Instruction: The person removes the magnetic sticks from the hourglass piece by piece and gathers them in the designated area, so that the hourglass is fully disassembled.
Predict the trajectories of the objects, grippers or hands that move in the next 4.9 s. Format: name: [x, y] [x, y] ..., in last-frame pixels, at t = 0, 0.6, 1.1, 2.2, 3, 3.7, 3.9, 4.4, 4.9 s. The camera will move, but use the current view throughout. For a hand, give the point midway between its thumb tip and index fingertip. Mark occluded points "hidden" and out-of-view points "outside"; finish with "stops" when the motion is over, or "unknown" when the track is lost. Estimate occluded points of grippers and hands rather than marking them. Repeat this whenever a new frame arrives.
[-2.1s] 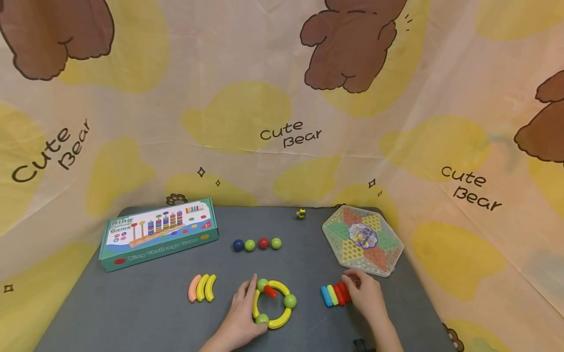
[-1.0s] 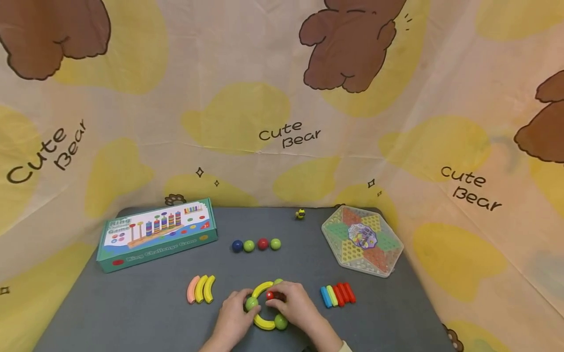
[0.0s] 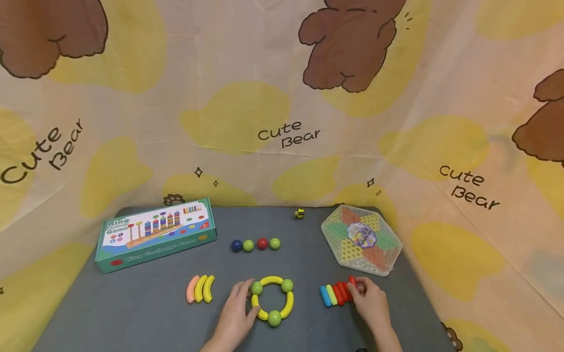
green magnetic ball: [287, 286] [288, 287] [288, 287] [292, 292] [293, 291] [279, 278] [279, 283] [268, 287] [264, 285]
green magnetic ball: [274, 318] [273, 318] [273, 318] [270, 317] [271, 318] [277, 312] [281, 322] [297, 299] [297, 296]
green magnetic ball: [256, 288] [258, 287] [258, 287] [263, 283] [263, 284] [255, 299] [261, 313] [264, 326] [264, 323]
yellow curved magnetic stick: [257, 309] [260, 312] [259, 312] [248, 306] [215, 289] stops
yellow curved magnetic stick: [288, 304] [288, 306] [288, 306] [285, 314] [286, 313] [286, 293] [288, 299] [285, 287] [280, 287]
yellow curved magnetic stick: [271, 280] [273, 280] [273, 280] [279, 280] [280, 281] [264, 281] [266, 291] [258, 306] [257, 311]
left hand: [255, 297] [263, 320] [261, 321] [248, 308] [217, 292] [260, 306] [266, 317] [266, 314] [268, 304]
right hand: [348, 284] [353, 289] [330, 283] [284, 295] [284, 295] [279, 299] [276, 306] [288, 300] [289, 298]

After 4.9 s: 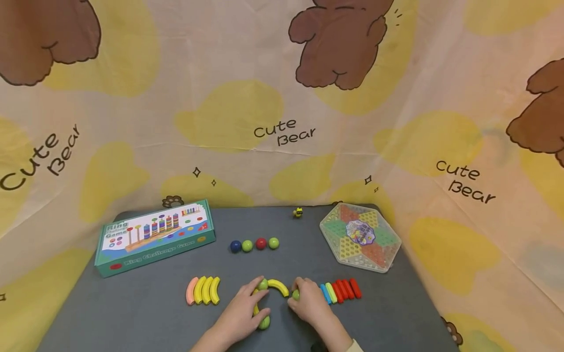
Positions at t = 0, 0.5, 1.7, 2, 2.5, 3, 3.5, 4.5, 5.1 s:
green magnetic ball: [263, 285] [256, 296] [263, 290] [261, 298] [259, 312] [259, 306] [258, 305] [266, 314] [274, 314]
green magnetic ball: [296, 294] [291, 254] [284, 243] stops
green magnetic ball: [264, 322] [270, 332] [267, 329] [288, 316] [290, 307] [290, 305] [294, 299] [299, 242] [295, 244]
yellow curved magnetic stick: [279, 286] [274, 292] [279, 290] [267, 284] [260, 289] [261, 286] [258, 285] [255, 312] [262, 316]
yellow curved magnetic stick: [256, 310] [256, 321] [257, 316] [269, 318] [275, 320] [276, 317] [278, 314] [280, 301] [282, 296]
left hand: [267, 303] [258, 298] [260, 300] [259, 308] [262, 319] [266, 320] [266, 318] [260, 315] [265, 321]
right hand: [288, 297] [285, 253] [286, 246] [279, 270] [282, 313] [284, 312] [287, 304] [293, 243] [291, 243]

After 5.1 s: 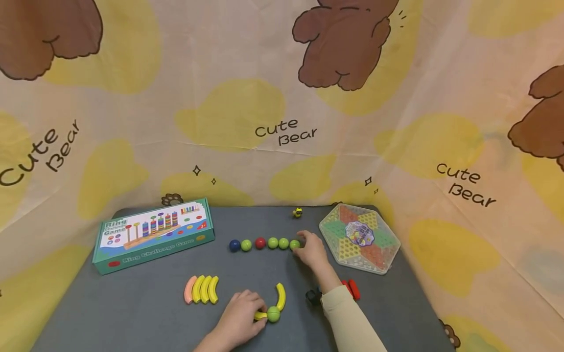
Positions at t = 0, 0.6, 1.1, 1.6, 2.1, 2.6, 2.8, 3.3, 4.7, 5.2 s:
green magnetic ball: [273, 314] [275, 311] [274, 309] [275, 309] [275, 309] [275, 309] [275, 309] [278, 306] [287, 294] [286, 294]
yellow curved magnetic stick: [261, 316] [261, 313] [260, 313] [254, 310] [254, 305] [234, 292] [226, 289] hidden [221, 289] [221, 289]
yellow curved magnetic stick: [281, 296] [281, 290] [282, 293] [282, 292] [283, 292] [282, 292] [283, 291] [282, 288] [263, 310] [263, 313]
left hand: [264, 321] [266, 319] [264, 319] [260, 307] [256, 306] [238, 295] [230, 291] [232, 291] [269, 314] [268, 321]
right hand: [291, 243] [276, 283] [271, 297] [271, 297] [272, 297] [272, 297] [272, 297] [276, 296] stops

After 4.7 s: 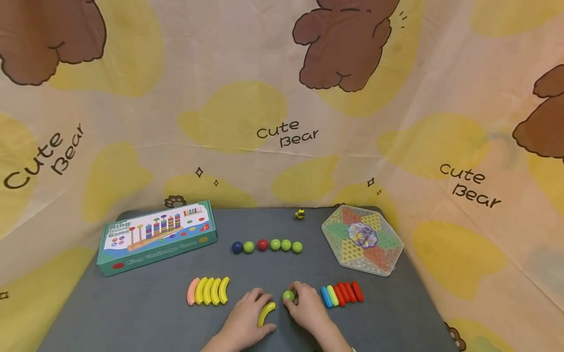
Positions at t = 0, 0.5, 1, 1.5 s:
yellow curved magnetic stick: [265, 312] [265, 315] [242, 292] [230, 291]
left hand: [271, 316] [270, 323] [248, 298] [234, 295]

